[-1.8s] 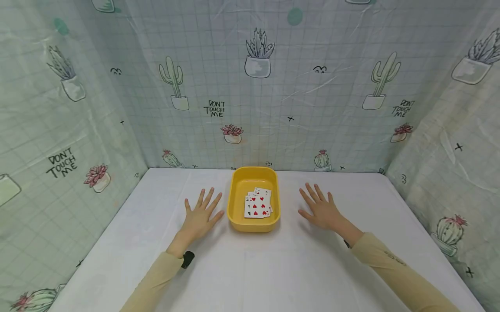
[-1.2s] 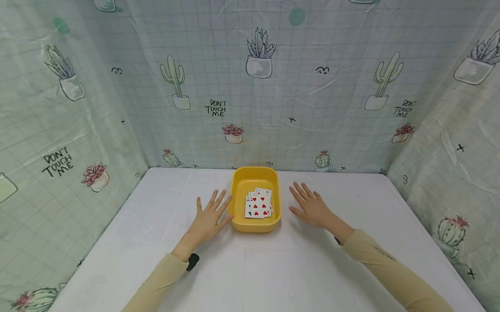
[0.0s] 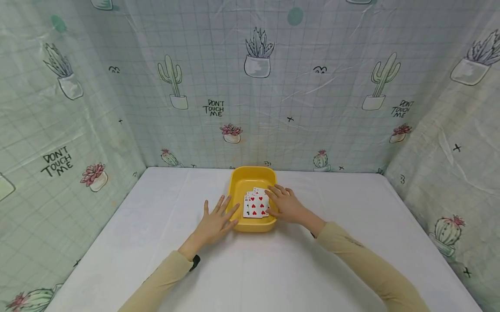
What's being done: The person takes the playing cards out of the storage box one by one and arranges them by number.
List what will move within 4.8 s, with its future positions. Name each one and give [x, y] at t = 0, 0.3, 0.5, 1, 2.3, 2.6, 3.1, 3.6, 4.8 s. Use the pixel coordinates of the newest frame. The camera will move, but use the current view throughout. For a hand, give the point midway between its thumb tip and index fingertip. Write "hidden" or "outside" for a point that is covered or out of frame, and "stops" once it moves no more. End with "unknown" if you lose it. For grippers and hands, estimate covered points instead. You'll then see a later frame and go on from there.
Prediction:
six of hearts playing card: [258, 205] [258, 205] [258, 205] [258, 205] [258, 207] [258, 206] [258, 206] [259, 205] [278, 190]
right hand: [264, 201] [259, 202] [255, 201] [252, 204] [250, 210] [250, 209] [250, 208] [250, 207] [272, 191]

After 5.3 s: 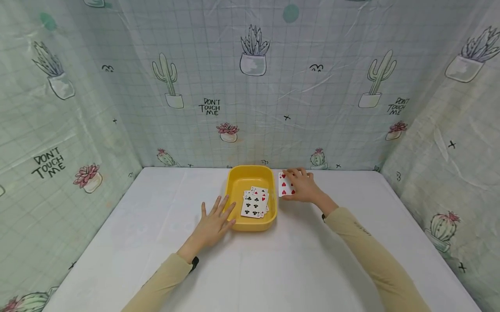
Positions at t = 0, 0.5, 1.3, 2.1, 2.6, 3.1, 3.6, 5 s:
six of hearts playing card: [287, 184] [296, 182] [292, 190] [292, 193] stops
right hand: [281, 185] [289, 183] [287, 190] [285, 194] [285, 194] [285, 193] [281, 185] [256, 195]

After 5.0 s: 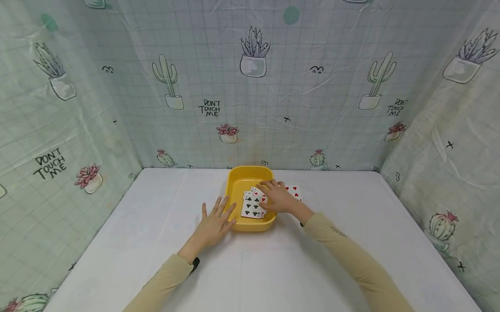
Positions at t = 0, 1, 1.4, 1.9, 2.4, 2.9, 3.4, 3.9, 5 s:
six of clubs playing card: [252, 205] [252, 206] [252, 206] [252, 206] [252, 206] [251, 206] [251, 203] [255, 201] [274, 192]
right hand: [256, 195] [247, 206] [247, 208] [247, 209] [246, 208] [247, 207] [247, 204] [250, 201] [270, 194]

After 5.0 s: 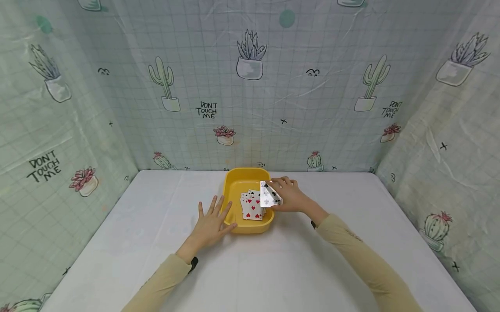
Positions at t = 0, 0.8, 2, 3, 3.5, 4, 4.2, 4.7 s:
six of clubs playing card: [270, 193] [289, 190] [311, 192] [310, 196] stops
right hand: [267, 195] [285, 191] [308, 193] [307, 196] [305, 194] stops

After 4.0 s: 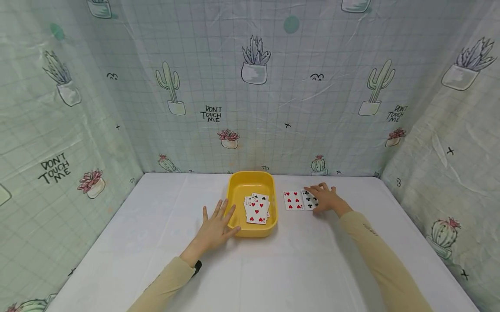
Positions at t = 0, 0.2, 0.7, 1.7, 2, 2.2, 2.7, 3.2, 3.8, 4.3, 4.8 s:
right hand: [308, 201] [308, 201] [307, 199] [293, 192] [286, 193] [280, 195] [270, 201] [258, 206] [252, 211] [251, 215] [251, 215]

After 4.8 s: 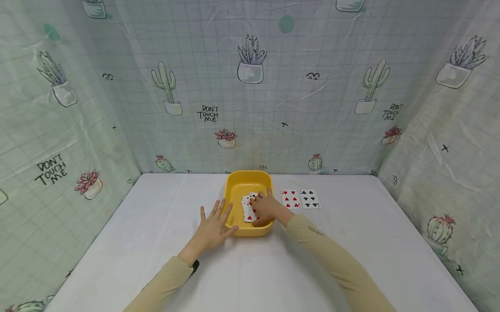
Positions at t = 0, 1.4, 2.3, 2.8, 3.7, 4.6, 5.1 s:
five of hearts playing card: [254, 211] [254, 212] [253, 209] [253, 209] [255, 201] [277, 196] [294, 197]
right hand: [248, 214] [247, 213] [249, 211] [249, 211] [252, 202] [274, 196] [290, 197]

